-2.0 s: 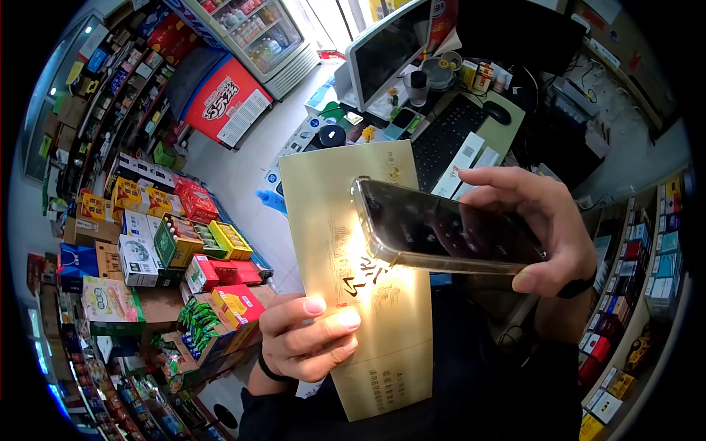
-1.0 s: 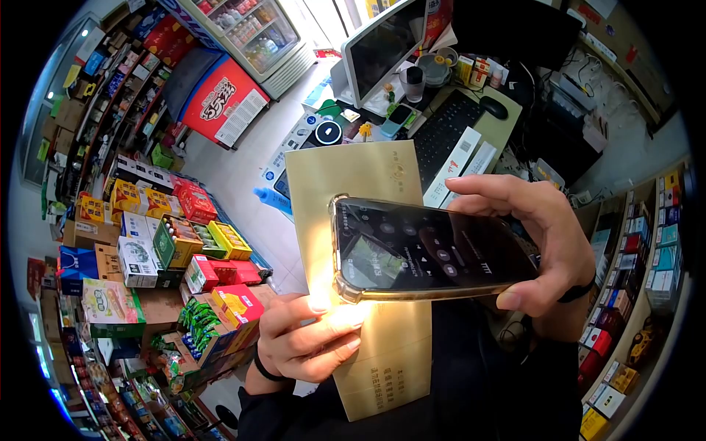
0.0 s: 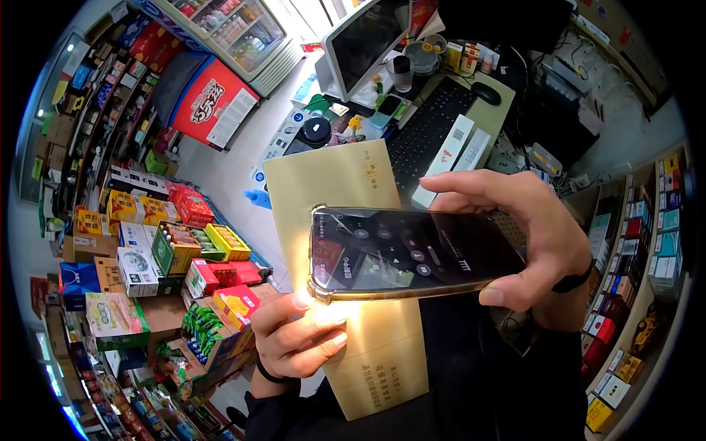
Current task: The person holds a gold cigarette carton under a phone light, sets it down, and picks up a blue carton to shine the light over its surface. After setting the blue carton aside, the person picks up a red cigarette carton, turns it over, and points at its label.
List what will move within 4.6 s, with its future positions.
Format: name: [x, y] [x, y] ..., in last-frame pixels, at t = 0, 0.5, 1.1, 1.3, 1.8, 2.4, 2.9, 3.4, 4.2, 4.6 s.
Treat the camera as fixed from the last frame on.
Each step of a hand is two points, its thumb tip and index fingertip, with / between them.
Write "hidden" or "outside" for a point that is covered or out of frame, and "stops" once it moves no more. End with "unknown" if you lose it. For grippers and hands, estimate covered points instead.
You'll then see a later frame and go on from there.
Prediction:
smartphone in clear case: [415, 252] [511, 149] [533, 159] [529, 168] [536, 174] [540, 183] [532, 169] [511, 173] [510, 169] [449, 191]
gold cigarette carton: [353, 282] [333, 179] [368, 207] [362, 212] [362, 212] [362, 212] hidden hidden hidden hidden
gold cigarette carton: hidden [380, 233] [380, 233] [380, 233] [380, 233] [380, 233] [366, 210] [370, 207] [323, 304] [364, 291]
left hand: [334, 326]/[345, 339] [303, 216]/[299, 190] [357, 216]/[362, 197] [348, 230]/[349, 210] [349, 245]/[353, 228] [352, 239]/[352, 226] [324, 241]/[324, 222] [339, 244]/[338, 210] [339, 275]/[317, 255] [368, 292]/[341, 290]
right hand: [489, 303]/[434, 175] [577, 221]/[522, 122] [581, 208]/[541, 142] [572, 214]/[538, 155] [577, 219]/[541, 159] [577, 223]/[539, 167] [573, 218]/[533, 150] [563, 227]/[512, 150] [562, 231]/[506, 149] [520, 238]/[468, 161]

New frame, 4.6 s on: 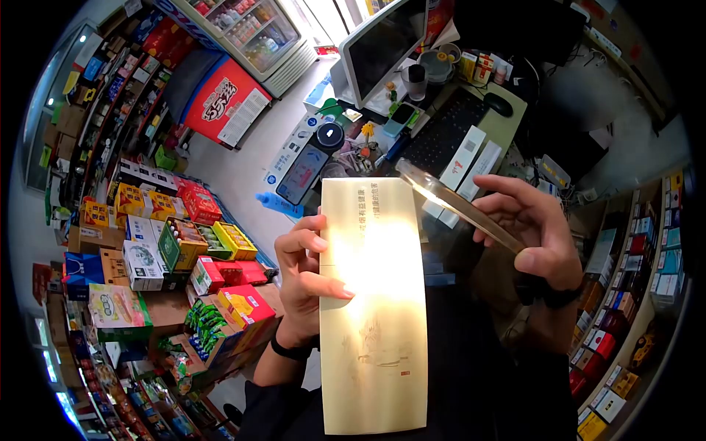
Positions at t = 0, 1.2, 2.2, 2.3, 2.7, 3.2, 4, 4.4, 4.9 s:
smartphone in clear case: [461, 207] [445, 279] [440, 219] [439, 214] [448, 201] [513, 157] [441, 218] [437, 238] [441, 202]
gold cigarette carton: [374, 300] [371, 293] [382, 294] [382, 293] [381, 292] [370, 217] [380, 252] [381, 257] [393, 280]
left hand: [377, 301]/[352, 299] [378, 294]/[351, 290] [383, 301]/[365, 294] [384, 298]/[366, 293] [384, 294]/[365, 288] [346, 273]/[343, 245] [352, 282]/[358, 241] [351, 273]/[353, 229] [374, 304]/[366, 242]
right hand: [527, 257]/[481, 178] [509, 320]/[455, 228] [497, 265]/[457, 190] [495, 260]/[459, 186] [502, 247]/[465, 176] [558, 218]/[513, 139] [496, 257]/[458, 188] [495, 275]/[453, 202] [494, 243]/[458, 178]

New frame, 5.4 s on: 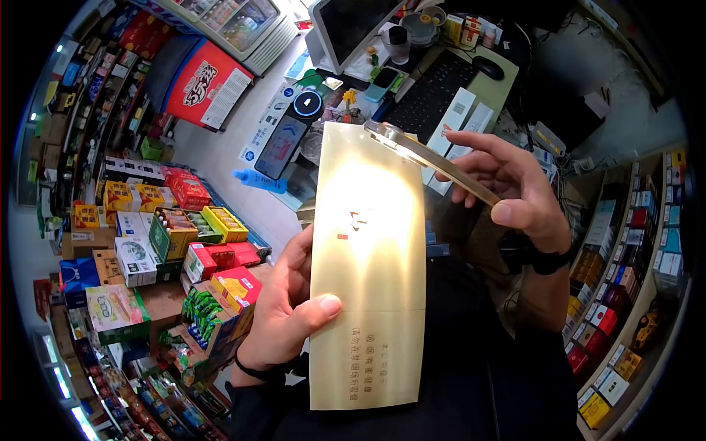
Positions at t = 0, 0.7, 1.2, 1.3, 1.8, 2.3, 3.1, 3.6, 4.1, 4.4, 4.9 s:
smartphone in clear case: [432, 162] [458, 190] [455, 205] [453, 206] [442, 209] [436, 213] [435, 222] [441, 228] [446, 238] [445, 237] [451, 237]
gold cigarette carton: [368, 261] [359, 251] [363, 255] [362, 255] [368, 260] [367, 260] [370, 267] [368, 263] [365, 259] [366, 258] [362, 242]
left hand: [339, 300]/[334, 224] [330, 317]/[317, 226] [337, 331]/[316, 230] [338, 333]/[314, 232] [347, 339]/[321, 232] [345, 335]/[319, 234] [344, 329]/[322, 236] [348, 339]/[319, 237] [346, 345]/[317, 238] [348, 344]/[318, 235] [342, 325]/[313, 229]
right hand: [499, 208]/[452, 137] [528, 244]/[475, 148] [532, 265]/[475, 148] [528, 265]/[474, 154] [510, 266]/[462, 153] [504, 269]/[456, 156] [502, 271]/[453, 165] [513, 278]/[460, 166] [517, 292]/[468, 163] [515, 289]/[469, 162] [527, 289]/[476, 158]

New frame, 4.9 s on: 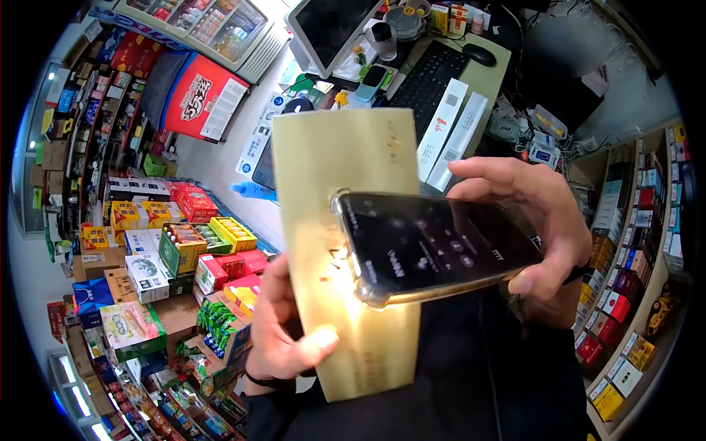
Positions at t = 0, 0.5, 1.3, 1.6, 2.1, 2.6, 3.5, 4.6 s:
smartphone in clear case: [435, 246] [532, 184] [544, 186] [542, 192] [541, 204] [538, 206] [549, 177] [551, 175]
gold cigarette carton: hidden [355, 205] [355, 205] [355, 205] [355, 205] [355, 205] [335, 203] [311, 211]
gold cigarette carton: [349, 254] [343, 171] [350, 191] [350, 191] [350, 191] [350, 191] [330, 189] [310, 200]
gold cigarette carton: hidden [360, 220] [360, 220] [360, 220] [360, 220] [360, 220] [342, 215] [315, 223]
left hand: [331, 337]/[300, 243] [299, 201]/[305, 178] [359, 266]/[355, 242] [364, 270]/[371, 243] [362, 265]/[365, 226] [320, 239]/[328, 204] [298, 233]/[299, 196] [367, 265]/[368, 248]
right hand: [520, 297]/[458, 158] [590, 254]/[537, 145] [583, 240]/[544, 164] [579, 243]/[541, 169] [575, 255]/[541, 184] [572, 254]/[537, 186] [584, 218]/[543, 165] [583, 216]/[546, 167]

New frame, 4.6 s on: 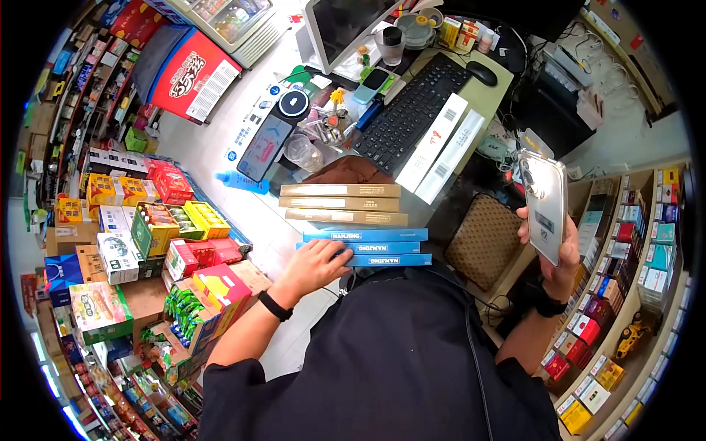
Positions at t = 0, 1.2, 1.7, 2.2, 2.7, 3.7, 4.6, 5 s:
smartphone in clear case: [544, 205] [555, 214] [520, 198] [498, 183] [459, 144] [446, 148] [406, 205] [551, 129]
blue cigarette carton: [373, 260] [374, 235] [386, 253] [385, 258] [379, 249] [306, 258] [312, 260] [349, 283]
left hand: [347, 269]/[350, 252] [326, 270]/[327, 238] [343, 282]/[340, 237] [348, 294]/[346, 242] [343, 296]/[340, 247] [309, 239]/[378, 264] [325, 240]/[397, 267] [352, 261]/[402, 301]
right hand: [570, 248]/[538, 196] [582, 274]/[543, 195] [570, 280]/[528, 165] [563, 288]/[529, 140] [533, 234]/[501, 101] [536, 250]/[482, 107] [488, 283]/[439, 152] [588, 253]/[526, 116]

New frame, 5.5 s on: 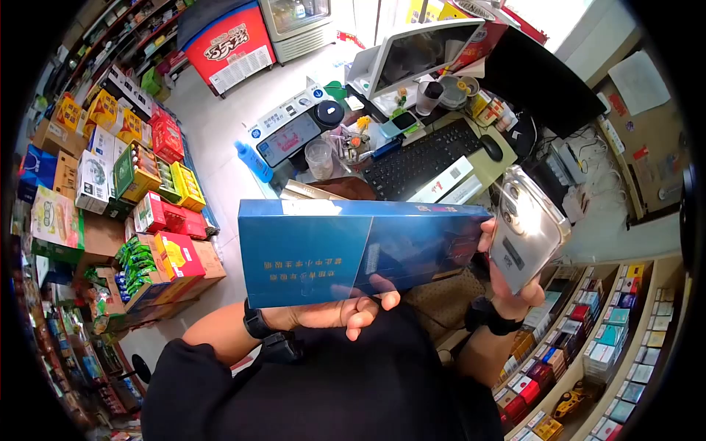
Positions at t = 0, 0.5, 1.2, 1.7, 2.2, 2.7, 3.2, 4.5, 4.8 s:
smartphone in clear case: [527, 229] [526, 234] [528, 232] [477, 235] [461, 242] [459, 242] [457, 244] [510, 246] [534, 257]
blue cigarette carton: [364, 251] [340, 174] [381, 224] [385, 236] [387, 242] [388, 243] [387, 244] [304, 204] [364, 201]
left hand: [342, 258]/[390, 289] [354, 258]/[390, 249] [356, 251]/[369, 256] [361, 263]/[370, 268] [362, 265]/[371, 270] [364, 265]/[373, 270] [365, 266]/[376, 266] [302, 215]/[300, 193] [356, 209]/[346, 177]
right hand: [534, 294]/[509, 204] [522, 315]/[513, 204] [535, 319]/[530, 198] [517, 325]/[506, 198] [502, 321]/[494, 204] [502, 316]/[489, 210] [500, 316]/[484, 212] [531, 309]/[517, 229] [547, 308]/[533, 243]

